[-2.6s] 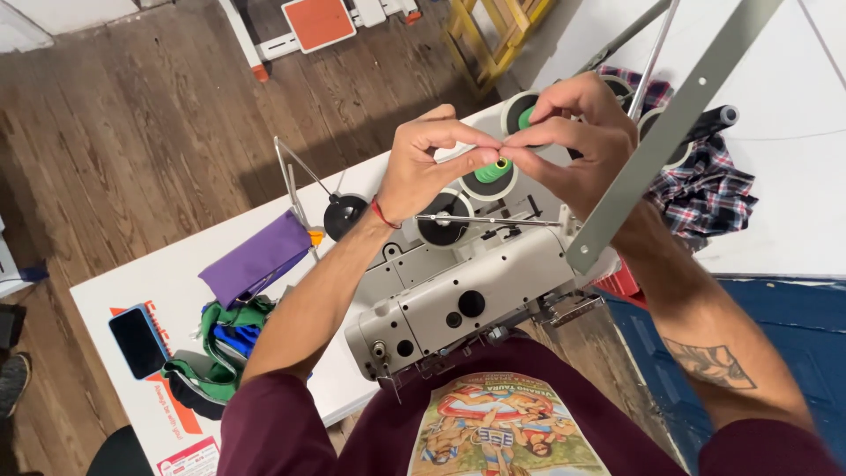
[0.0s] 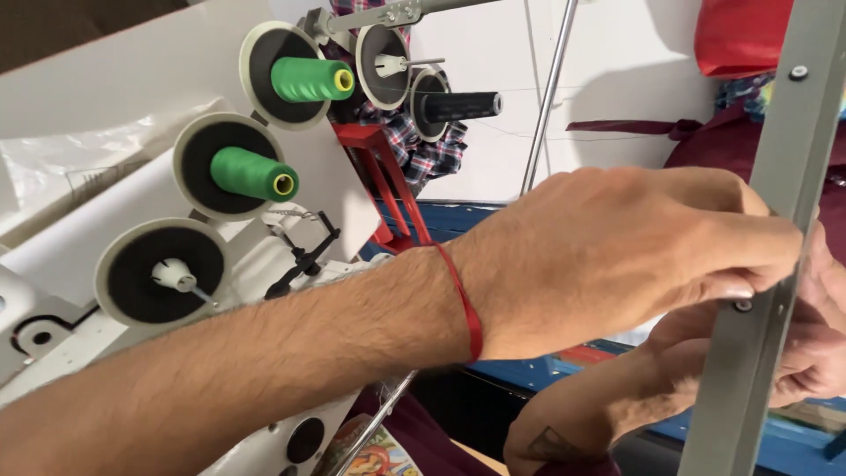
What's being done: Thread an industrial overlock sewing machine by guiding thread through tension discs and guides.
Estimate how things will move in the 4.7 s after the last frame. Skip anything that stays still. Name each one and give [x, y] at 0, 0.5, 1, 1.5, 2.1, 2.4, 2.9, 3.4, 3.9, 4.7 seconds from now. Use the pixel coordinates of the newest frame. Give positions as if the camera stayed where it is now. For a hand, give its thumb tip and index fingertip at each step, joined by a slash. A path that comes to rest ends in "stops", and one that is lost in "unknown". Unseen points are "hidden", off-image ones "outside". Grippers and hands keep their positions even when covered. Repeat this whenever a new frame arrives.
grey metal thread guide arm: [783, 198] [776, 170] [799, 198] [700, 254] [681, 246] [739, 263] [743, 248] outside outside outside
green thread strand: [801, 258] [805, 240] [825, 257] [712, 269] [653, 313] [505, 352] [488, 355] [508, 351] [565, 377] [681, 471]
left hand: [745, 259]/[725, 274] [715, 241]/[720, 268] [740, 270]/[739, 286] [750, 305]/[727, 316] [772, 345]/[805, 287] outside outside outside outside [31, 99]/[17, 63]

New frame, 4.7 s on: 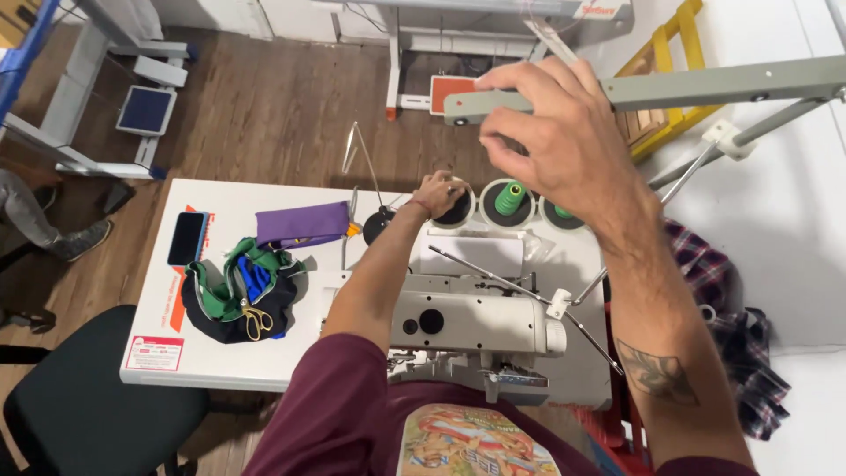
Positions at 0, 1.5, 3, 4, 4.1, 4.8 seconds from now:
green thread strand: [484, 135] [487, 62] [622, 218] [553, 239] [555, 232] [595, 237]
left hand: [464, 188]/[470, 183] [429, 162]/[450, 169] [478, 251]/[480, 239] [540, 241]/[536, 244] [545, 239]/[544, 239] [589, 253]/[581, 246]
right hand: [485, 133]/[495, 131] [495, 34]/[494, 38] [631, 206]/[641, 217] [569, 245]/[570, 251] [566, 242]/[567, 245] [598, 231]/[608, 231]

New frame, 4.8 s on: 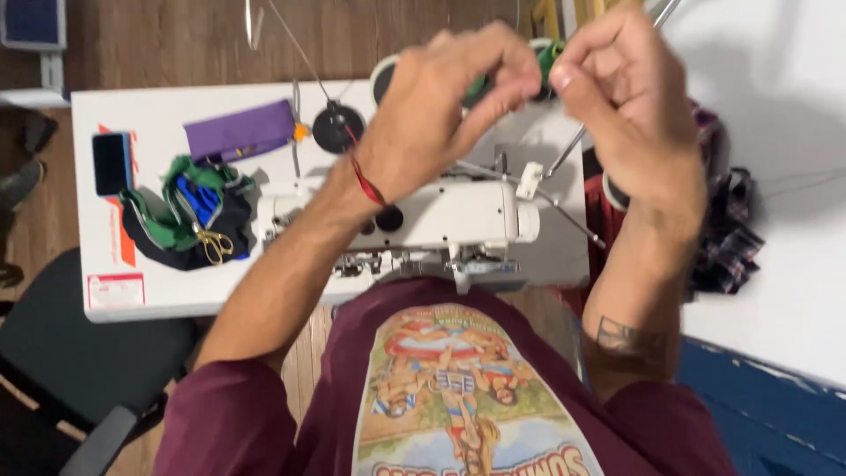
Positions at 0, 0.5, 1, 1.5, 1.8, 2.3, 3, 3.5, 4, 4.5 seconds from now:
green thread strand: [547, 79] [547, 62] [503, 92] [447, 88] [460, 88] [487, 93] [473, 84] [465, 100] [464, 113] [470, 117]
left hand: [537, 98]/[528, 91] [513, 77]/[500, 81] [496, 84]/[485, 84] [446, 84]/[433, 90] [462, 78]/[448, 79] [449, 70]/[466, 81] [453, 106]/[455, 103] [454, 109]/[452, 100] [447, 118]/[460, 111] [462, 128]/[459, 123]
right hand: [554, 74]/[565, 71] [581, 62]/[597, 31] [507, 85]/[514, 82] [472, 140]/[489, 60] [451, 107]/[468, 63] [494, 106]/[496, 96] [494, 49]/[497, 45] [476, 88]/[476, 98] [471, 108]/[466, 121] [483, 100]/[488, 102]

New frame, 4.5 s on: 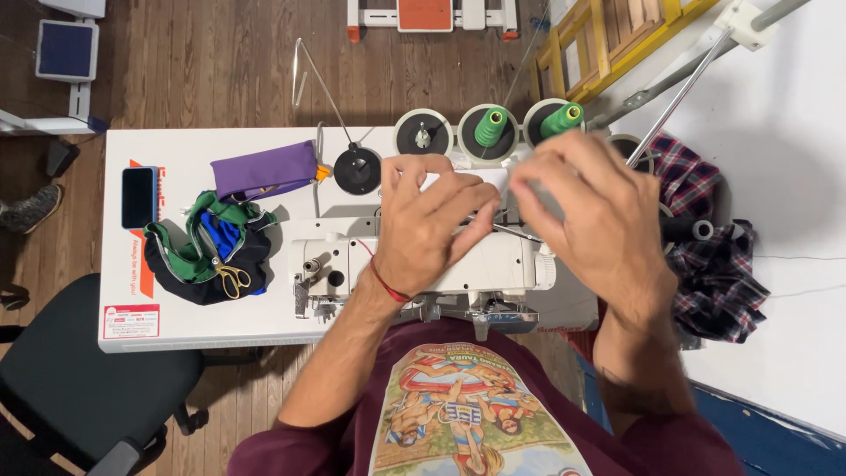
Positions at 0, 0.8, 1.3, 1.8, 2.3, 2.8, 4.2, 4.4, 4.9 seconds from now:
green thread strand: [504, 189] [480, 199] [485, 203] [481, 198] [480, 196] [480, 201] [480, 197] [486, 208] [499, 207]
left hand: [496, 198]/[492, 193] [480, 206]/[481, 207] [479, 207]/[479, 210] [477, 201]/[476, 201] [476, 200]/[474, 199] [480, 203]/[473, 205] [475, 202]/[476, 199] [480, 205]/[478, 203] [483, 194]/[474, 196]
right hand: [515, 175]/[521, 177] [485, 205]/[486, 187] [497, 201]/[497, 197] [492, 191]/[486, 192] [491, 199]/[489, 195] [488, 198]/[488, 199] [487, 192]/[490, 195] [493, 196]/[499, 203] [537, 207]/[544, 198]

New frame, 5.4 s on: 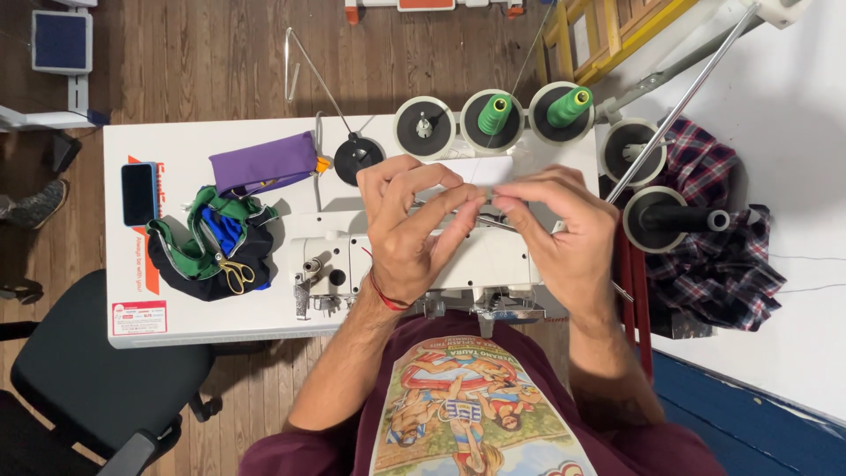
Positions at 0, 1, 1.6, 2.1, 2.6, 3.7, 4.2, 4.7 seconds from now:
green thread strand: [488, 197] [506, 202] [512, 181] [439, 152] [411, 134] [538, 231] [553, 213] [605, 170]
left hand: [477, 197]/[477, 194] [485, 199]/[486, 207] [467, 186]/[465, 187] [440, 152]/[428, 153] [404, 134]/[409, 133] [539, 245]/[524, 236] [556, 214]/[535, 209] [600, 180]/[582, 176]
right hand: [503, 197]/[500, 193] [538, 181]/[534, 185] [559, 174]/[557, 177] [569, 165]/[587, 152] [718, 183]/[729, 176] [664, 284]/[690, 209] [652, 335]/[643, 292] unknown

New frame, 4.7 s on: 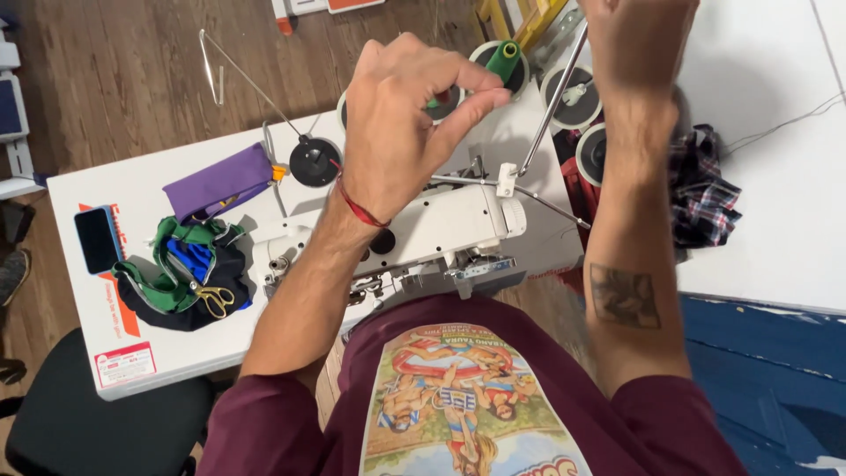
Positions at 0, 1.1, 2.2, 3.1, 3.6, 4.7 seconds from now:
green thread strand: [513, 90] [572, 45] [551, 46] [521, 115] [524, 126] [504, 120]
left hand: [510, 100]/[496, 102] [575, 7]/[543, 39] [534, 68]/[524, 64] [513, 120]/[517, 119] [520, 116]/[503, 140] [501, 119]/[497, 114]

